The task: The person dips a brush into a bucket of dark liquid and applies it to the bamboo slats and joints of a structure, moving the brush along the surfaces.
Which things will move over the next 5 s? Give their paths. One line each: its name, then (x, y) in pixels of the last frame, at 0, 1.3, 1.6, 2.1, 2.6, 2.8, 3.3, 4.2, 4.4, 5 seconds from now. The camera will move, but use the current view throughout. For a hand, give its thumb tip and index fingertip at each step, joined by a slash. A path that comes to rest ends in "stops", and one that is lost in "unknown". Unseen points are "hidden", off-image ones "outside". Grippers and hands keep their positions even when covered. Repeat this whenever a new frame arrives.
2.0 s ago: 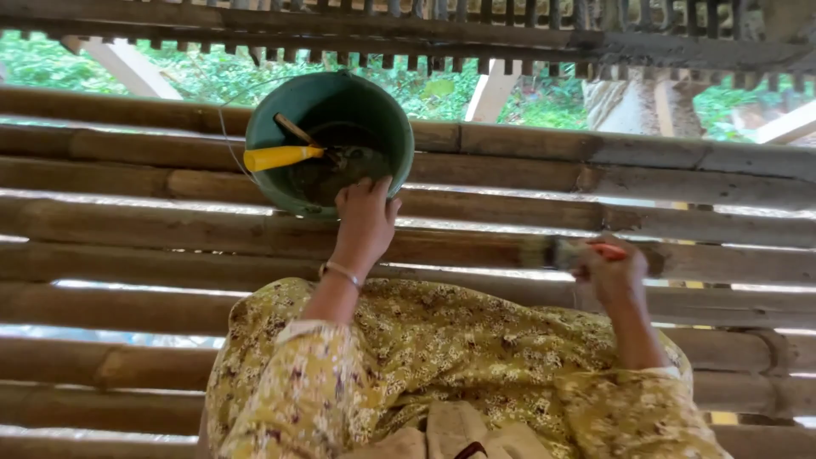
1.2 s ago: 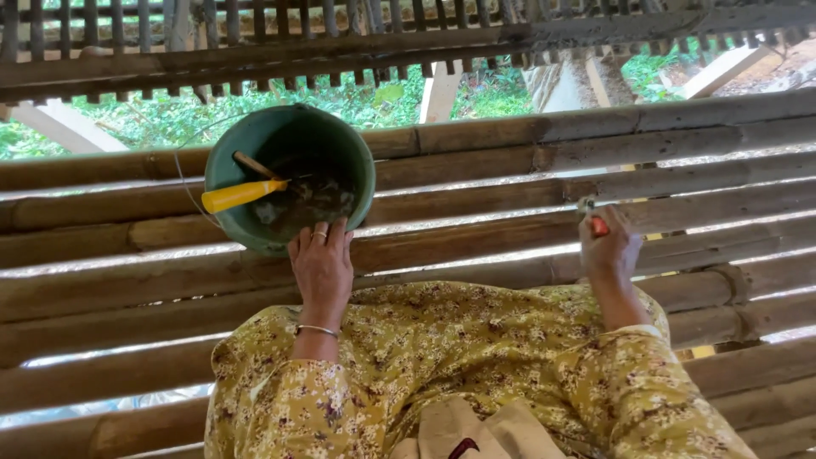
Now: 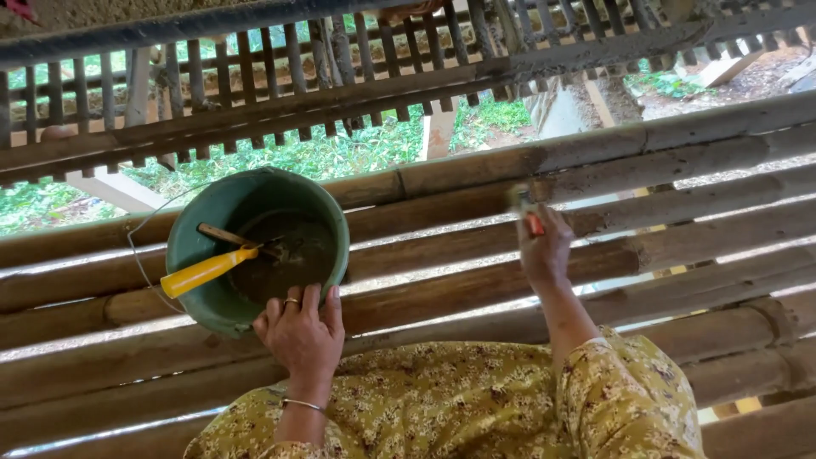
green plastic bucket: (258, 251) (257, 245) (258, 243) (258, 244) (255, 245) (252, 246) (248, 249) (249, 250) (254, 246) (215, 253)
red-handled paintbrush: (529, 213) (550, 210) (427, 240) (402, 242) (405, 212) (484, 171) (458, 154) (301, 215) (309, 237) (347, 273)
left hand: (332, 288)/(318, 292) (334, 274)/(324, 288) (336, 272)/(324, 284) (349, 263)/(335, 256) (346, 243)/(334, 232) (341, 249)/(332, 238) (338, 250)/(331, 245) (342, 283)/(317, 272) (355, 303)/(324, 265) (271, 313)/(281, 300)
right hand: (524, 215)/(528, 210) (547, 208)/(547, 214) (428, 252)/(426, 250) (403, 259)/(400, 251) (405, 226)/(403, 223) (477, 172)/(483, 159) (468, 147)/(462, 148) (298, 223)/(295, 218) (306, 244)/(303, 240) (356, 269)/(363, 276)

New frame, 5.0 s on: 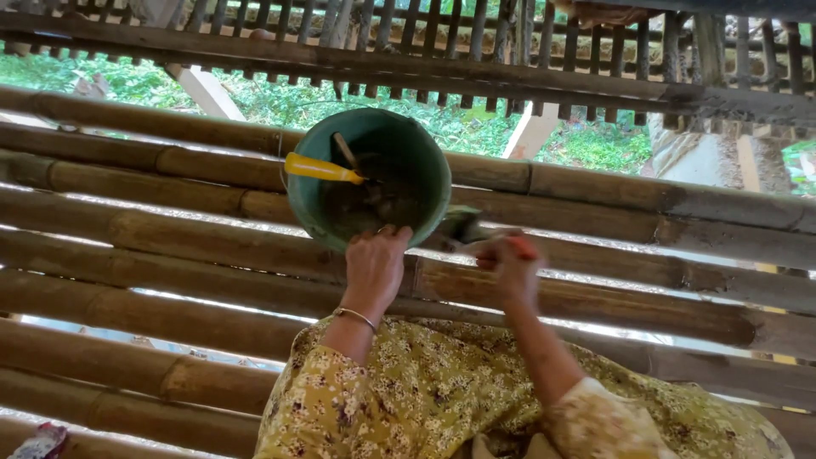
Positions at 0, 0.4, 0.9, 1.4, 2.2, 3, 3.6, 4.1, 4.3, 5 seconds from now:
green plastic bucket: (369, 180) (364, 184) (365, 181) (363, 182) (360, 187) (365, 187) (364, 184) (365, 186) (368, 187) (393, 186)
red-handled paintbrush: (487, 237) (538, 263) (507, 262) (498, 277) (421, 308) (476, 312) (477, 298) (515, 297) (507, 290) (638, 321)
left hand: (395, 250)/(408, 242) (428, 250)/(411, 229) (408, 231)/(408, 235) (394, 228)/(413, 230) (356, 234)/(400, 219) (425, 241)/(421, 233) (424, 236)/(419, 232) (428, 238)/(421, 229) (429, 238)/(419, 231) (421, 252)/(429, 240)
right hand: (496, 236)/(502, 245) (530, 269)/(530, 265) (511, 270)/(509, 266) (509, 279)/(506, 275) (424, 317)/(414, 311) (479, 325)/(479, 322) (482, 314)/(482, 304) (522, 303)/(522, 296) (511, 291)/(511, 288) (627, 327)/(632, 320)

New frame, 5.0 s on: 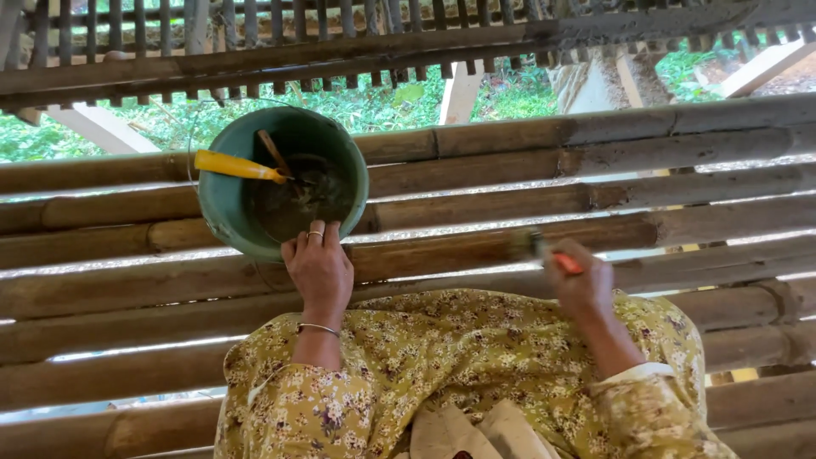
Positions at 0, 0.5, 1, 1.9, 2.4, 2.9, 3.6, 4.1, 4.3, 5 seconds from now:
green plastic bucket: (283, 184) (312, 179) (312, 182) (373, 177) (397, 175) stops
red-handled paintbrush: (547, 251) (569, 242) (606, 239) (513, 207) (531, 191) (501, 208) (524, 176) (466, 201) (454, 214) (480, 175)
left hand: (334, 241)/(337, 227) (351, 245)/(359, 230) (357, 245)/(359, 230) (427, 228)/(431, 216) (450, 226)/(451, 213) (449, 234)/(451, 217) (507, 205)/(507, 161) (451, 210)/(472, 185) (438, 221)/(454, 206) (480, 230)/(452, 214)
right hand: (540, 259)/(542, 252) (566, 247)/(571, 242) (599, 247)/(603, 241) (506, 215)/(509, 205) (539, 194)/(528, 189) (505, 224)/(501, 212) (528, 192)/(528, 185) (485, 233)/(473, 216) (495, 212)/(467, 234) (515, 191)/(512, 197)

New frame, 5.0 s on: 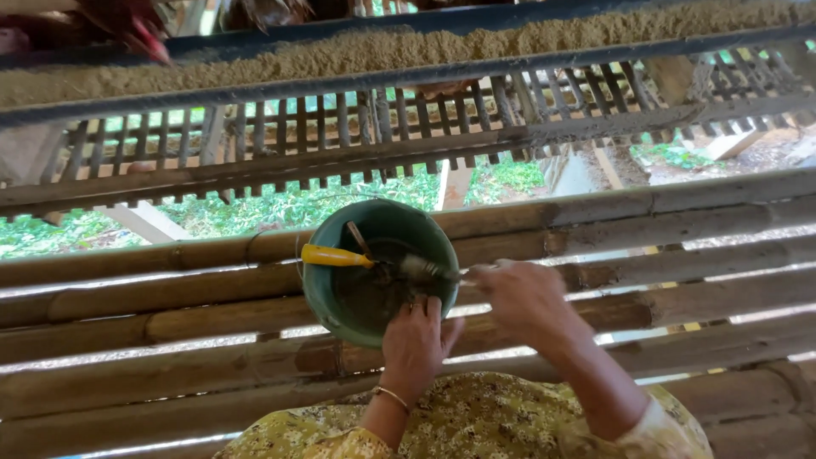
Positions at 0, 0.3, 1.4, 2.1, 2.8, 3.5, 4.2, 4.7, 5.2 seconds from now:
green plastic bucket: (381, 272) (380, 275) (381, 279) (395, 276) (398, 276) (396, 276) (397, 277) (395, 276) (393, 270)
red-handled paintbrush: (456, 275) (517, 269) (525, 269) (496, 264) (514, 235) (512, 236) (512, 245) (502, 287) (529, 270)
left hand: (463, 325)/(435, 308) (459, 305)/(445, 295) (468, 294)/(446, 287) (479, 297)/(462, 288) (482, 286)/(468, 291) (483, 283)/(464, 284) (481, 282)/(469, 287) (481, 286)/(461, 282) (479, 293)/(458, 285)
right hand: (489, 292)/(489, 296) (527, 286)/(540, 295) (531, 286)/(528, 277) (504, 279)/(495, 279) (525, 242)/(513, 231) (521, 242)/(515, 234) (515, 258)/(510, 255) (503, 315)/(506, 323) (512, 311)/(516, 305)

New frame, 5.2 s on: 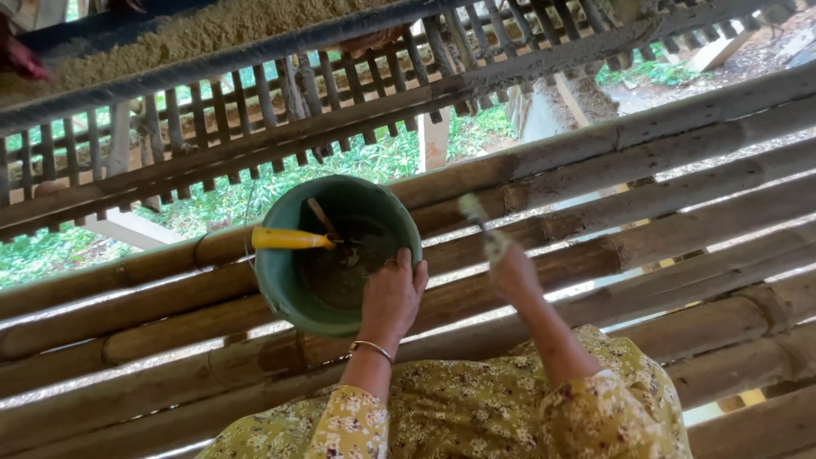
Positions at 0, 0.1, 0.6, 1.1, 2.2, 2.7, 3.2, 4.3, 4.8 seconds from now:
green plastic bucket: (339, 255) (337, 251) (322, 264) (315, 264) stops
red-handled paintbrush: (487, 231) (502, 232) (488, 251) (541, 256) (435, 291) (472, 229) (488, 209) (466, 221) (480, 228)
left hand: (428, 267)/(408, 261) (422, 273)/(403, 261) (400, 308)/(380, 311) (384, 314)/(369, 309) (402, 286)/(379, 282) stops
right hand: (473, 276)/(479, 268) (479, 273)/(484, 262) (491, 278)/(495, 281) (511, 298)/(518, 291) (510, 272)/(517, 266) (461, 252)/(475, 261) (476, 227)/(487, 235) (457, 257)/(470, 258) (465, 261)/(477, 264)

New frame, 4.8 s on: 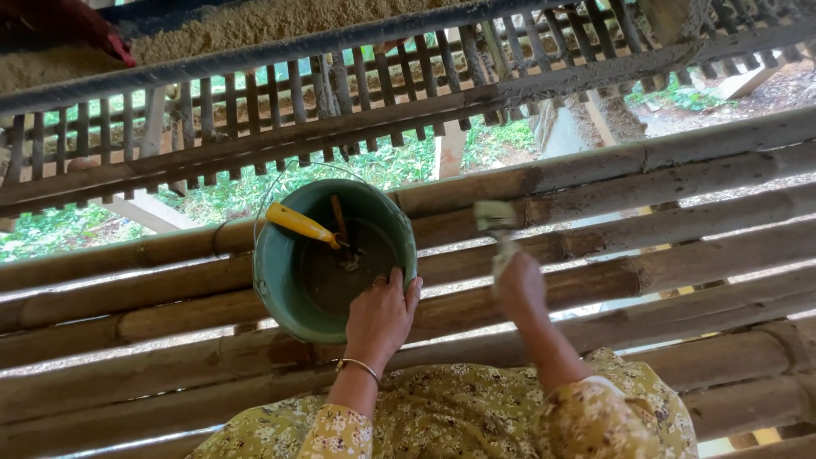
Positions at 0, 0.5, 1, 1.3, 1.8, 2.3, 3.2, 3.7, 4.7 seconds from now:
green plastic bucket: (335, 260) (335, 260) (336, 260) (336, 259) (337, 260) (332, 255) (205, 313) (211, 308) (226, 301)
red-handled paintbrush: (502, 237) (520, 243) (517, 241) (470, 247) (458, 262) (530, 287) (347, 362) (349, 348) (338, 313)
left hand: (421, 285)/(398, 278) (421, 284)/(399, 278) (421, 284)/(398, 279) (421, 284)/(398, 280) (422, 287)/(398, 281) (395, 302)/(392, 277) (252, 357)/(265, 339) (263, 358)/(273, 332) (184, 349)/(167, 344)
right hand: (484, 269)/(496, 273) (504, 264)/(511, 278) (503, 268)/(512, 277) (476, 284)/(485, 285) (463, 296)/(468, 301) (543, 311)/(537, 295) (379, 381)/(376, 369) (377, 359)/(378, 354) (346, 337)/(354, 320)

